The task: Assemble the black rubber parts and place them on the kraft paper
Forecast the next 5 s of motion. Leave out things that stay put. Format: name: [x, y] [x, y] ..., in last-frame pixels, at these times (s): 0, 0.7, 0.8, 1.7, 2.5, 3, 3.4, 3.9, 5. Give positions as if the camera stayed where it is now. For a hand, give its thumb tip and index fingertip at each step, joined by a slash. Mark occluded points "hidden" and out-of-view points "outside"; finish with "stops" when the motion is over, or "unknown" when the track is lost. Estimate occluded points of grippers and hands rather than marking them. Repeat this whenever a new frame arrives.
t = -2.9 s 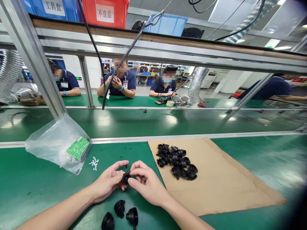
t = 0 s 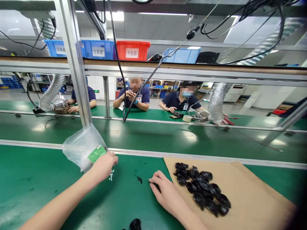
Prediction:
black rubber cup: [136, 225] [136, 225] [136, 225] [136, 225] [136, 225] [141, 220] [137, 196] [137, 193] [140, 192]
small white plastic piece: hidden hidden hidden [142, 189] [143, 192] [151, 188] [148, 190] [142, 194] hidden
left hand: [113, 165]/[117, 169] [109, 164]/[108, 168] [117, 164]/[116, 168] [144, 188]/[141, 195] [145, 190]/[142, 199] outside/[154, 226] [144, 205]/[143, 194] [144, 203]/[144, 182] [144, 199]/[145, 184]
right hand: [153, 182]/[150, 185] [154, 183]/[154, 188] [153, 183]/[153, 188] [144, 188]/[143, 193] [146, 195]/[142, 197] [155, 190]/[152, 192] [151, 194]/[147, 193] [145, 196]/[143, 201] [144, 195]/[142, 192]

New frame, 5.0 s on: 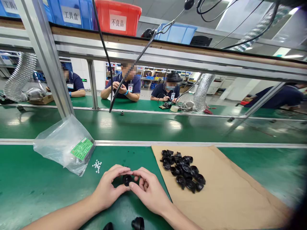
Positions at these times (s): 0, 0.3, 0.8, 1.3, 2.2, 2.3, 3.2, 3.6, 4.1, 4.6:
black rubber cup: [127, 180] [130, 175] [129, 179] [129, 180] [171, 167] [167, 168] hidden hidden hidden hidden
left hand: [131, 187]/[132, 173] [128, 181]/[129, 166] [126, 182]/[130, 182] [127, 183]/[128, 185] [128, 190]/[131, 190] [128, 191]/[130, 193] [93, 159]/[96, 163] [95, 158]/[95, 164] [124, 185]/[124, 194] [125, 188]/[126, 194]
right hand: [131, 183]/[130, 180] [131, 178]/[131, 181] [132, 184]/[131, 185] [132, 183]/[133, 190] [178, 170]/[171, 164] [176, 172]/[168, 163] [138, 173]/[136, 177] [149, 166]/[148, 170] [140, 175]/[138, 178] [137, 175]/[136, 179]

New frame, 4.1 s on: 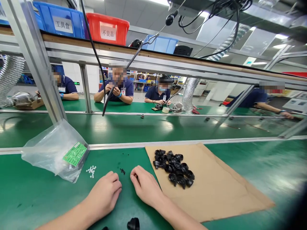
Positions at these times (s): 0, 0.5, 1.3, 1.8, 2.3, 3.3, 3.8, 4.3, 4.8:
black rubber cup: [133, 224] [133, 224] hidden hidden hidden [132, 224] [120, 188] [119, 189] [118, 186]
small white plastic piece: hidden hidden [124, 180] [124, 180] [123, 180] [131, 174] [125, 184] hidden hidden
left hand: [119, 187]/[120, 196] [120, 189]/[121, 195] [126, 180]/[122, 186] [126, 181]/[122, 186] [125, 180]/[122, 187] outside/[147, 223] [129, 194]/[127, 186] [126, 195]/[128, 188] [128, 191]/[127, 183]
right hand: [134, 175]/[133, 179] [131, 176]/[131, 180] [126, 180]/[125, 184] [127, 181]/[125, 185] [127, 183]/[121, 184] [132, 173]/[132, 179] [128, 185]/[126, 192] [128, 189]/[127, 198] [126, 185]/[127, 188]

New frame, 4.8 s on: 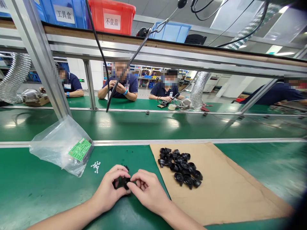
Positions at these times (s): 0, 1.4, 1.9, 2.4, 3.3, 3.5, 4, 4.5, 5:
black rubber cup: [122, 183] [127, 178] [133, 176] [162, 162] hidden hidden hidden hidden hidden
left hand: [132, 189]/[131, 180] [127, 183]/[131, 179] [130, 184]/[131, 174] [131, 197]/[133, 200] [102, 158]/[101, 163] [101, 159]/[100, 163] [120, 177]/[121, 181] [121, 184]/[123, 190] [131, 177]/[126, 185]
right hand: [131, 182]/[131, 185] [131, 182]/[133, 186] [139, 176]/[140, 181] [167, 168]/[160, 159] [139, 175]/[136, 178] [140, 175]/[139, 178] [136, 173]/[136, 176] [135, 175]/[135, 178] [131, 179]/[131, 183]

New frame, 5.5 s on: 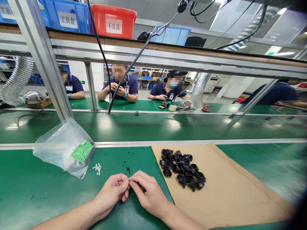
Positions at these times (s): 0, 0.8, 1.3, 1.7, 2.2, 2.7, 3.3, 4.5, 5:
black rubber cup: hidden hidden hidden [127, 188] [127, 186] [127, 187] [125, 187] [129, 181] [131, 183]
small white plastic piece: [129, 181] [130, 184] [133, 179] [136, 175] [133, 184] hidden hidden hidden hidden
right hand: [132, 183]/[127, 184] [133, 185]/[129, 188] [136, 180]/[133, 183] [139, 178]/[135, 180] [136, 185]/[134, 190] [134, 187]/[132, 195] [132, 189]/[134, 201] [132, 187]/[135, 191] [137, 188]/[141, 192]

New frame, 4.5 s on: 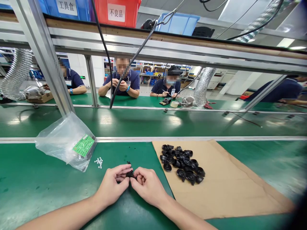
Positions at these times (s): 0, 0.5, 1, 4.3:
black rubber cup: [130, 174] [132, 176] [178, 169] hidden
right hand: [133, 179]/[136, 183] [138, 181]/[141, 185] [184, 171]/[181, 169] [134, 181]/[130, 167]

